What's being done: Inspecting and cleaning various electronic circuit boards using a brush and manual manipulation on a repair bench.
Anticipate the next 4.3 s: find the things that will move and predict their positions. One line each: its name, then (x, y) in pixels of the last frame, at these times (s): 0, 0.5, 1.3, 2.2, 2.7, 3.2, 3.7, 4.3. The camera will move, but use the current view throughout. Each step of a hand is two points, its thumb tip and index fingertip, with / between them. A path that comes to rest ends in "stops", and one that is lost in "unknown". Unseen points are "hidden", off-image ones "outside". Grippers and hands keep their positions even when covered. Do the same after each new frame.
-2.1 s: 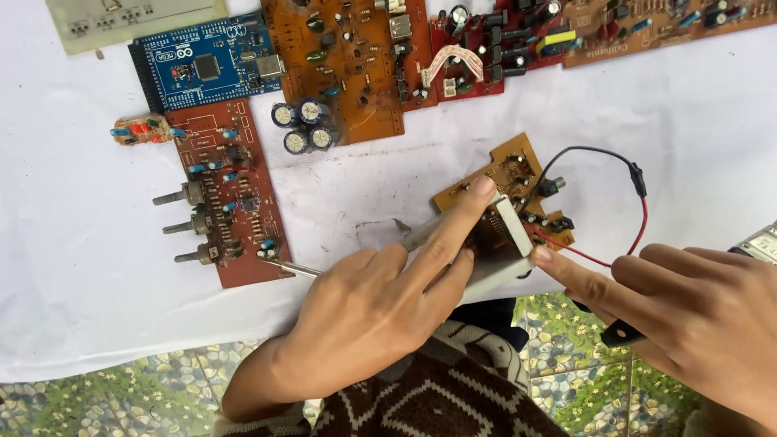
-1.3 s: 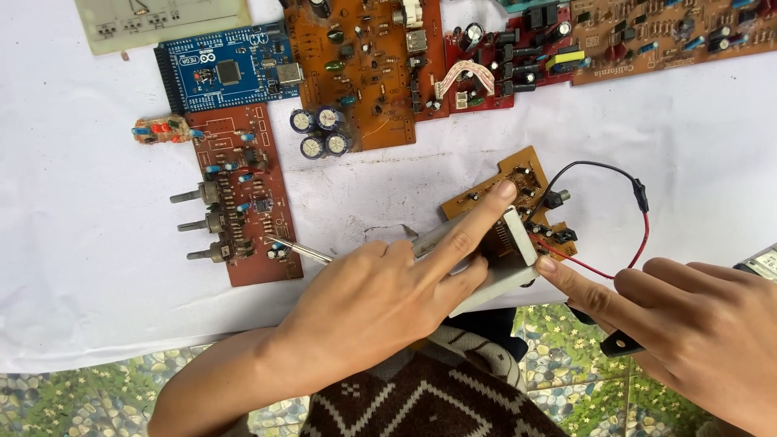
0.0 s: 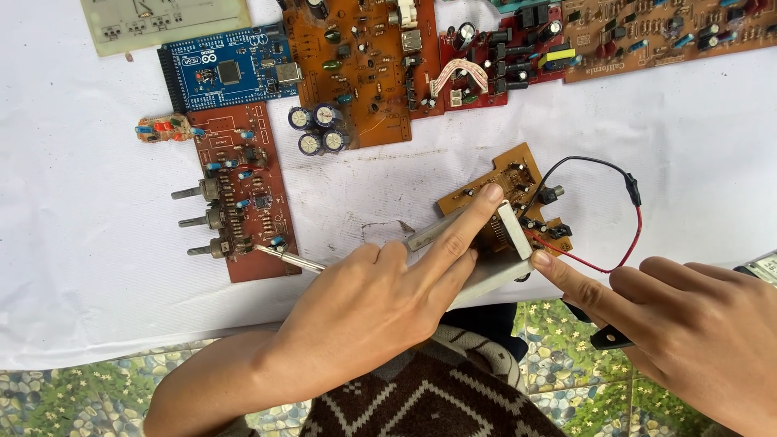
clear tester screwdriver with brass cap: (338, 273) (338, 276) (336, 273) (341, 274) (338, 271) (333, 271) (353, 250) (381, 249)
left hand: (438, 252)/(417, 272) (440, 256)/(433, 257) (426, 251)/(426, 264) (427, 256)/(440, 250) (425, 253)/(426, 265) (441, 258)/(439, 238) (403, 246)/(370, 256) (428, 250)/(393, 241)
right hand: (663, 302)/(538, 258) (662, 302)/(539, 258) (663, 303)/(537, 259) (658, 305)/(538, 260) (660, 305)/(537, 260) (651, 299)/(539, 260) (639, 319)/(542, 261) (637, 318)/(548, 260)

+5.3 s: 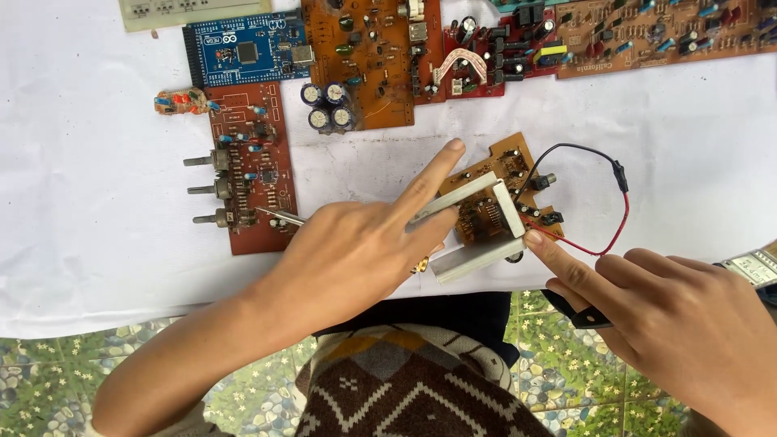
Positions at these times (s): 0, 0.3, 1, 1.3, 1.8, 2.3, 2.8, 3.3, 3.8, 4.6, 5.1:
orange circuit board with metal heatsink and red-black wire loop: (495, 212) (494, 211) (496, 211) (495, 212) (499, 213) (495, 209) outside outside (502, 205) (611, 386) (563, 287)
paintbrush with black and grey handle: (690, 285) (690, 286) (686, 285) (684, 287) (674, 285) outside outside outside outside outside outside
clear tester screwdriver with brass cap: (334, 237) (336, 240) (337, 238) (339, 238) (321, 280) (347, 230) outside outside (370, 209) (364, 336) (363, 288)
left hand: (392, 222)/(441, 217) (416, 235)/(454, 206) (417, 217)/(446, 213) (414, 226)/(452, 207) (454, 295)/(445, 243) (452, 254)/(459, 132) outside unknown
right hand: (620, 291)/(535, 241) (560, 297)/(531, 240) (565, 307)/(525, 242) (566, 312)/(525, 243) (561, 304)/(526, 238) outside outside outside outside outside outside

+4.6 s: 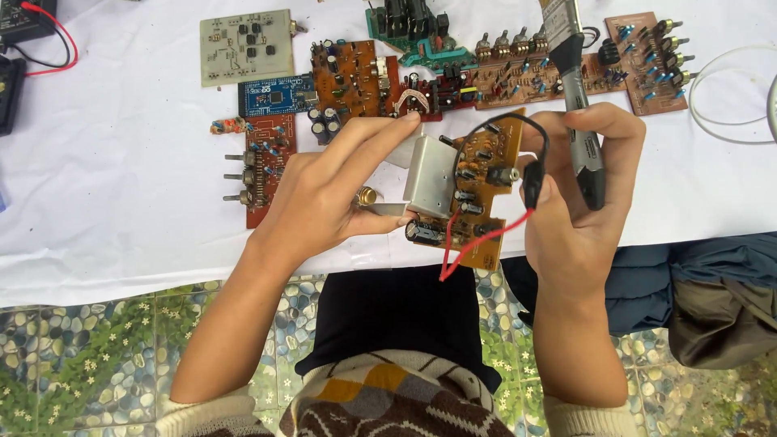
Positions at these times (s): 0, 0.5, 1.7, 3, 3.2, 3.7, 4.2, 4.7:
orange circuit board with metal heatsink and red-black wire loop: (459, 186) (454, 176) (418, 181) stops
paintbrush with black and grey handle: (574, 87) (579, 92) (555, 185) (516, 163) (520, 165) (513, 166) (530, 164) (516, 164)
clear tester screwdriver with brass cap: (328, 188) (334, 192) (331, 212) stops
left hand: (418, 217)/(408, 123) (412, 217)/(406, 119) (361, 193)/(393, 148) (374, 174)/(391, 146) stops
right hand: (545, 178)/(578, 134) (583, 135)/(591, 123) (587, 168)/(563, 184) (479, 182)/(465, 170) (485, 181)/(463, 169) (486, 165)/(483, 180) (492, 177)/(479, 174) (483, 169)/(470, 171)

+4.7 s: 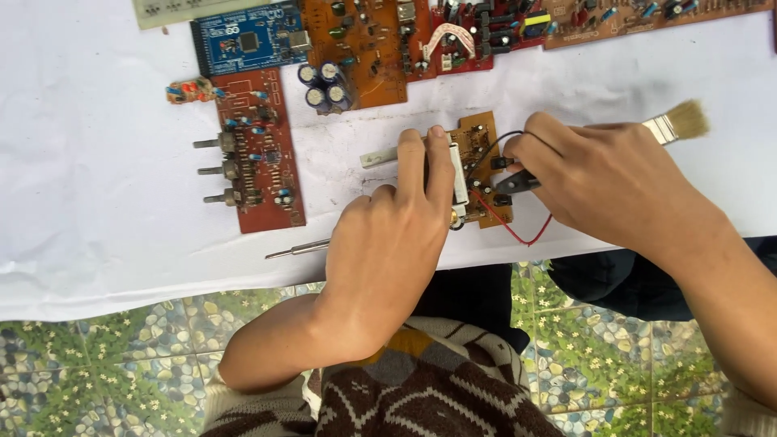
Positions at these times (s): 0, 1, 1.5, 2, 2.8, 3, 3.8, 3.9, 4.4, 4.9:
orange circuit board with metal heatsink and red-black wire loop: (465, 172) (462, 161) (461, 170) (459, 193) stops
paintbrush with black and grey handle: (603, 151) (639, 168) (677, 197) (730, 212) (602, 185) (666, 185) (669, 186) (649, 194) (605, 213) (723, 328)
clear tester screwdriver with brass cap: (357, 238) (349, 230) (355, 242) (359, 252) (468, 209) (497, 188) (503, 180) (501, 178) (505, 177) (498, 191)
left hand: (414, 182)/(432, 135) (402, 182)/(432, 131) (407, 184)/(429, 134) (481, 287)/(423, 198) (463, 193)/(510, 158) (492, 188)/(533, 136) (524, 191)/(526, 162) (521, 188)/(525, 156) (523, 191)/(535, 159) (519, 201)/(518, 182)
right hand: (551, 152)/(533, 157) (586, 165)/(636, 175) (648, 150)/(697, 216) outside (689, 148)/(655, 157) (741, 154)/(692, 153) (716, 149)/(678, 159) (711, 160)/(683, 160) (647, 180)/(636, 184) outside/(763, 336)

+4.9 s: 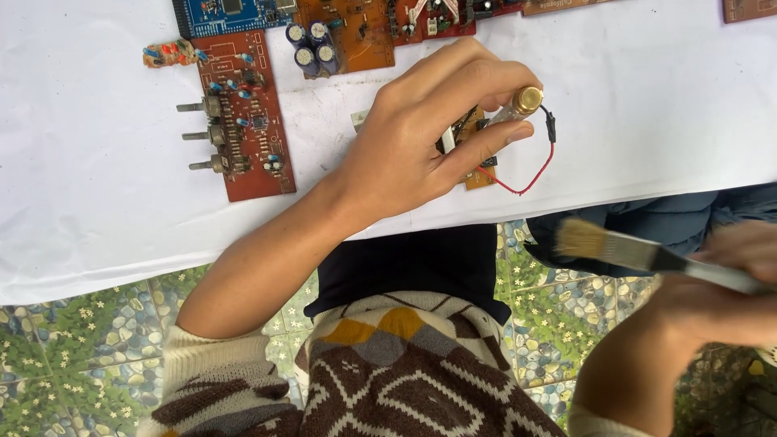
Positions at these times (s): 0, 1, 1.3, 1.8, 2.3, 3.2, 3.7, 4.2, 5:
paintbrush with black and grey handle: (692, 267) (610, 216) (591, 225) (567, 244) (492, 243) (447, 264) (519, 261) (599, 269) (614, 254)
clear tester screwdriver with brass cap: (509, 115) (518, 128) (517, 124) (514, 125) (509, 124) (506, 132) (506, 141) (488, 135) (513, 130)
left hand: (529, 123)/(528, 104) (541, 140)/(544, 119) (538, 133)/(538, 112) (535, 134)/(533, 110) (530, 136)/(532, 110) (527, 144)/(530, 117) (526, 150)/(527, 129) (505, 143)/(502, 125) (530, 138)/(524, 124)
right hand: outside/(726, 271) (675, 231)/(644, 220) (666, 237)/(641, 232) (633, 244)/(609, 250) (515, 272)/(520, 251) (473, 304)/(479, 275) (562, 281)/(547, 276) (635, 284)/(618, 271) (660, 264)/(638, 250)

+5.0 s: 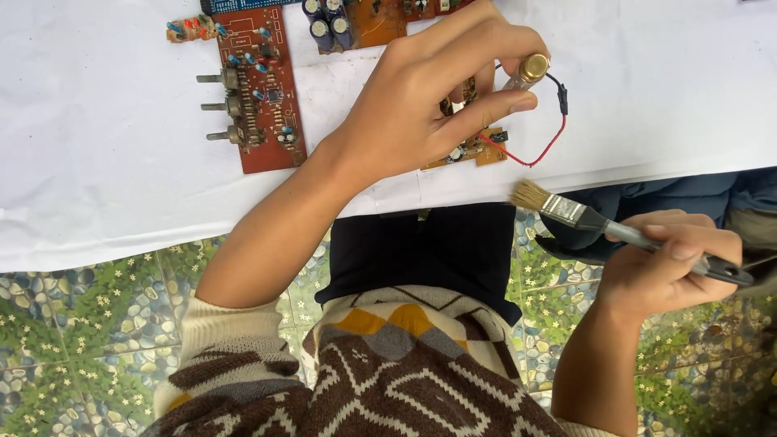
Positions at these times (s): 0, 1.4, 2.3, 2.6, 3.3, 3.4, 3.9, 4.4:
paintbrush with black and grey handle: (623, 232) (499, 369) (615, 358) (670, 298) (575, 189) (613, 189) (612, 186) (597, 189)
clear tester screwdriver with brass cap: (516, 85) (515, 93) (515, 90) (506, 88) (508, 82) (508, 77) (501, 58) (497, 62)
left hand: (533, 93)/(528, 78) (534, 102)/(543, 75) (533, 91)/(536, 72) (525, 91)/(528, 74) (522, 80)/(528, 61) (523, 83)/(525, 63) (523, 77)/(522, 48) (518, 69)/(516, 43)
right hand: (670, 238)/(649, 228) outside outside (774, 363)/(749, 354) (610, 182)/(587, 178) (638, 193)/(620, 186) (641, 193)/(626, 198) (636, 180)/(624, 185)

